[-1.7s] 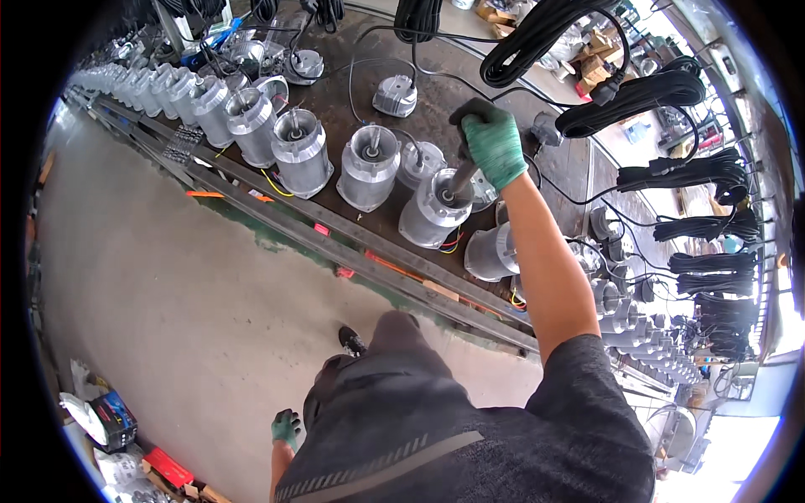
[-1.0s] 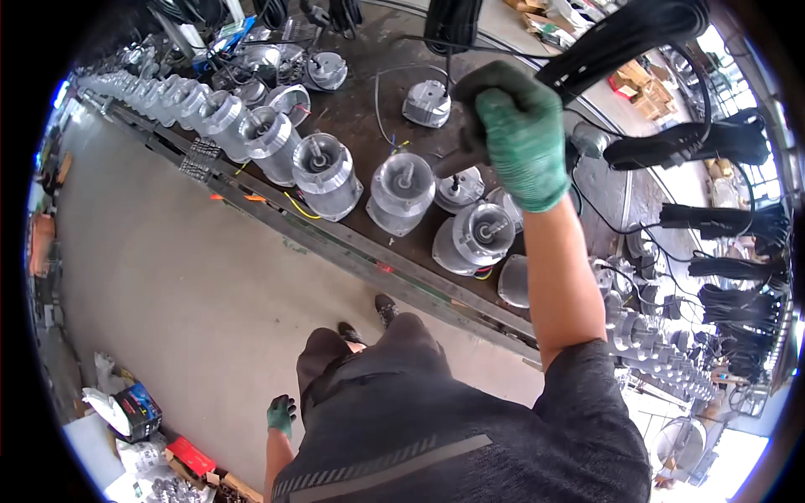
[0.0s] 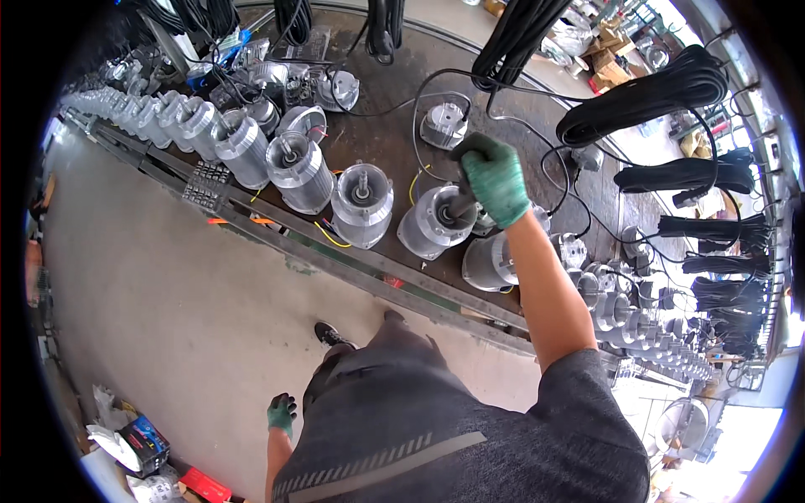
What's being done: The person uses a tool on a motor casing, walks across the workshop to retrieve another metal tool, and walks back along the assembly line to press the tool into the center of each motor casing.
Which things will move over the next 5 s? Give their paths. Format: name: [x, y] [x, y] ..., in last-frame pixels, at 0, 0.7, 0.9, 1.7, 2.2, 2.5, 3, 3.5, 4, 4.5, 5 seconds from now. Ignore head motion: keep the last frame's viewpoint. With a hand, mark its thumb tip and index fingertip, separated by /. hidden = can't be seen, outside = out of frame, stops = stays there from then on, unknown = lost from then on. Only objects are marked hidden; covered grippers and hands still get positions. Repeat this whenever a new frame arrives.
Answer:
cylindrical metal press tool: [468, 186] [367, 146] [368, 162] [363, 141] [262, 107] [275, 123] [250, 101] [201, 89] [220, 106] [231, 102] [152, 78]
left hand: [285, 394]/[287, 392] [293, 412]/[295, 409] [283, 408]/[284, 405] [259, 393]/[262, 390] [223, 372]/[227, 371] [218, 359]/[221, 358] [203, 347]/[207, 345] [212, 364]/[215, 363] [203, 358]/[207, 357] [196, 356]/[201, 354] [180, 340]/[182, 338]
right hand: [474, 156]/[458, 155] [362, 110]/[344, 115] [361, 131]/[347, 136] [368, 90]/[353, 96] [245, 73]/[256, 83] [258, 96]/[265, 100] [240, 66]/[248, 76] [188, 61]/[196, 67] [206, 82]/[215, 83] [220, 70]/[230, 74] [150, 51]/[157, 55]

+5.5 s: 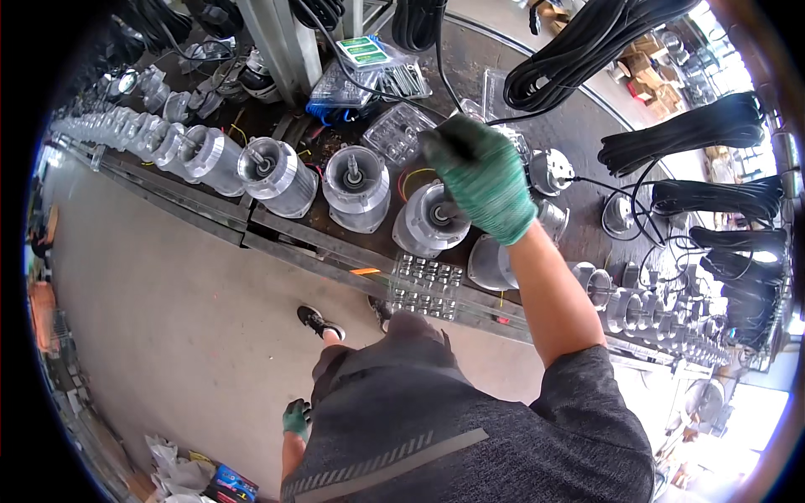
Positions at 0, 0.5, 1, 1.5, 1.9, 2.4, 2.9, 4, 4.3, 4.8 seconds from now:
cylindrical metal press tool: [454, 189] [449, 192] [356, 121] [348, 150] [349, 149] [221, 126] [255, 130] [137, 107] [169, 124] [170, 123]
left hand: [300, 399]/[301, 396] [262, 365]/[265, 362] [273, 385]/[276, 383] [276, 390]/[276, 385] [260, 380]/[264, 377] [257, 385]/[260, 383] [238, 392]/[241, 390] [163, 297]/[167, 298] [160, 295]/[165, 295] [152, 283]/[157, 283]
right hand: [427, 146]/[434, 149] [436, 153]/[443, 156] [347, 55]/[355, 72] [322, 111]/[336, 118] [327, 102]/[335, 109] [198, 85]/[209, 87] [233, 94]/[243, 97] [138, 71]/[149, 75] [171, 95]/[177, 97] [174, 96]/[178, 99]

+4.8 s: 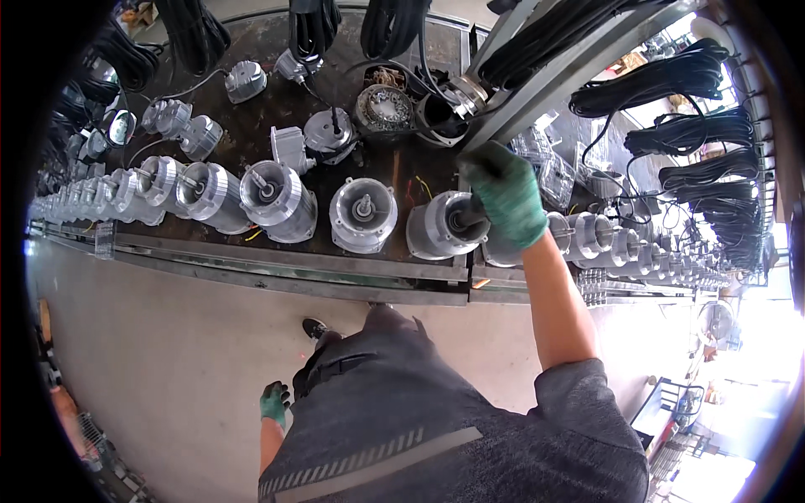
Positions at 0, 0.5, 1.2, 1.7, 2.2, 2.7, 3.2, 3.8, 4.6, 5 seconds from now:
cylindrical metal press tool: [478, 204] [368, 174] [355, 192] [225, 153] [248, 166] [220, 150] [149, 162] [171, 171] [130, 166] [139, 163]
left hand: [277, 384]/[278, 381] [283, 397]/[285, 393] [274, 396]/[276, 393] [271, 401]/[272, 397] [276, 418]/[273, 413] [250, 414]/[251, 410] [225, 403]/[229, 401] [198, 381]/[202, 378] [212, 396]/[217, 394] [201, 392]/[205, 390]
right hand: [470, 162]/[470, 166] [339, 113]/[354, 122] [335, 156]/[340, 153] [191, 104]/[204, 108] [213, 127]/[225, 124] [185, 105]/[202, 102] [127, 145]/[139, 140] [158, 153]/[166, 147] [112, 145]/[119, 141] [123, 142]/[129, 137]

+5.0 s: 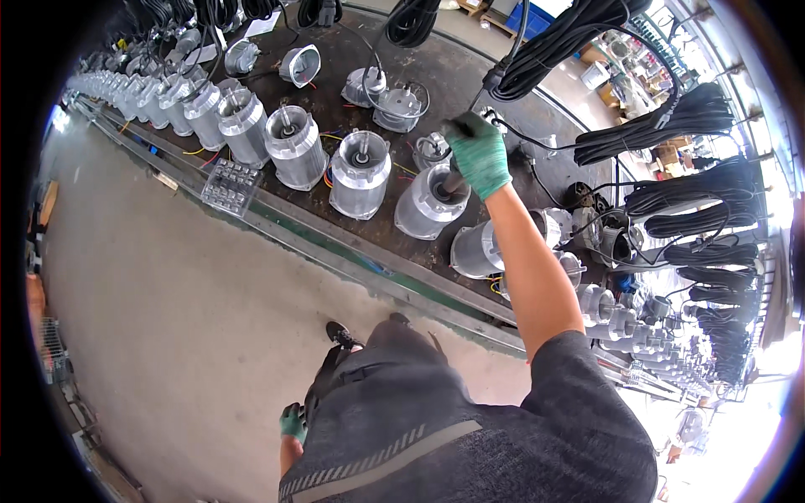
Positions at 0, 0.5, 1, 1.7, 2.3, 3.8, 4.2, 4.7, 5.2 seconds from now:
cylindrical metal press tool: [458, 171] [458, 128] [361, 131] [343, 94] [265, 102] [214, 91] [210, 84] [161, 55] [183, 73]
left hand: [295, 404]/[296, 401] [282, 407]/[283, 403] [268, 398]/[270, 396] [230, 362]/[233, 360] [225, 374]/[227, 373] [182, 350]/[188, 351] [153, 311]/[158, 312] [148, 297]/[152, 298] [155, 312]/[159, 314]
right hand: [442, 128]/[444, 126] [443, 66]/[446, 72] [338, 93]/[343, 90] [329, 61]/[335, 66] [252, 70]/[261, 70] [212, 67]/[218, 68] [212, 65]/[218, 66] [161, 34]/[166, 34] [183, 53]/[187, 54]

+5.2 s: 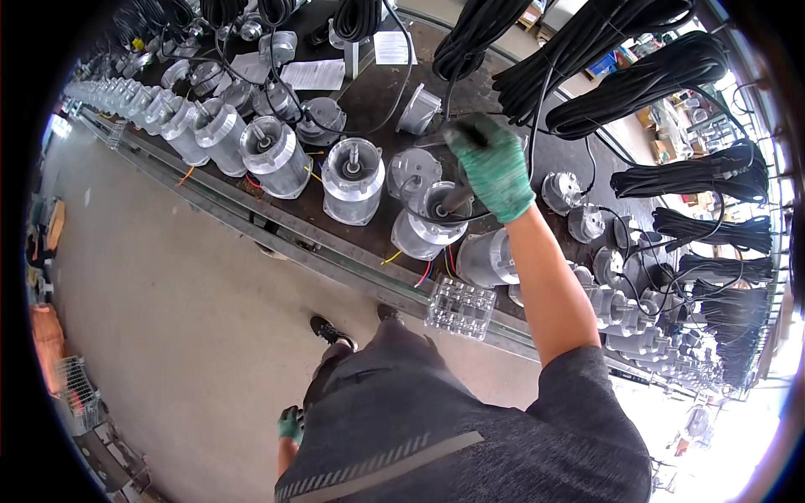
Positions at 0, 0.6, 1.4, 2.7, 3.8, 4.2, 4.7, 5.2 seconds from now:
cylindrical metal press tool: [464, 184] [430, 115] [364, 128] [234, 114] [194, 95] [190, 87] [144, 86] [146, 101]
left hand: [293, 406]/[295, 405] [280, 398]/[281, 395] [258, 409]/[259, 405] [203, 357]/[206, 356] [195, 362]/[196, 357] [176, 350]/[181, 349] [172, 344]/[175, 341] [146, 314]/[150, 314]
right hand: [452, 136]/[452, 137] [428, 41]/[428, 45] [346, 81]/[354, 84] [226, 89]/[233, 86] [185, 67]/[190, 68] [181, 54]/[191, 52] [139, 63]/[145, 62] [143, 85]/[149, 83]

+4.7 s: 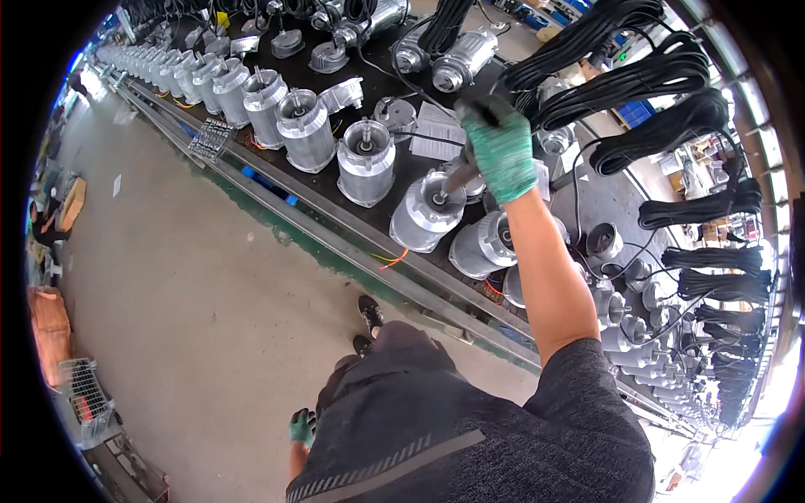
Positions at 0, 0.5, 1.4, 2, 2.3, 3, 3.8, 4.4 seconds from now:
cylindrical metal press tool: [469, 163] [440, 175] [379, 119] [366, 119] [354, 75] [289, 88] [247, 28] [258, 57]
left hand: [307, 413]/[307, 409] [283, 388]/[284, 386] [272, 374]/[275, 372] [247, 355]/[249, 353] [236, 357]/[238, 353] [231, 362]/[235, 363] [202, 324]/[205, 323] [182, 302]/[185, 301]
right hand: [459, 113]/[461, 115] [425, 140]/[432, 140] [361, 91]/[364, 89] [353, 90]/[361, 88] [349, 30]/[354, 36] [281, 57]/[288, 60] [242, 7]/[247, 10] [250, 36]/[258, 40]

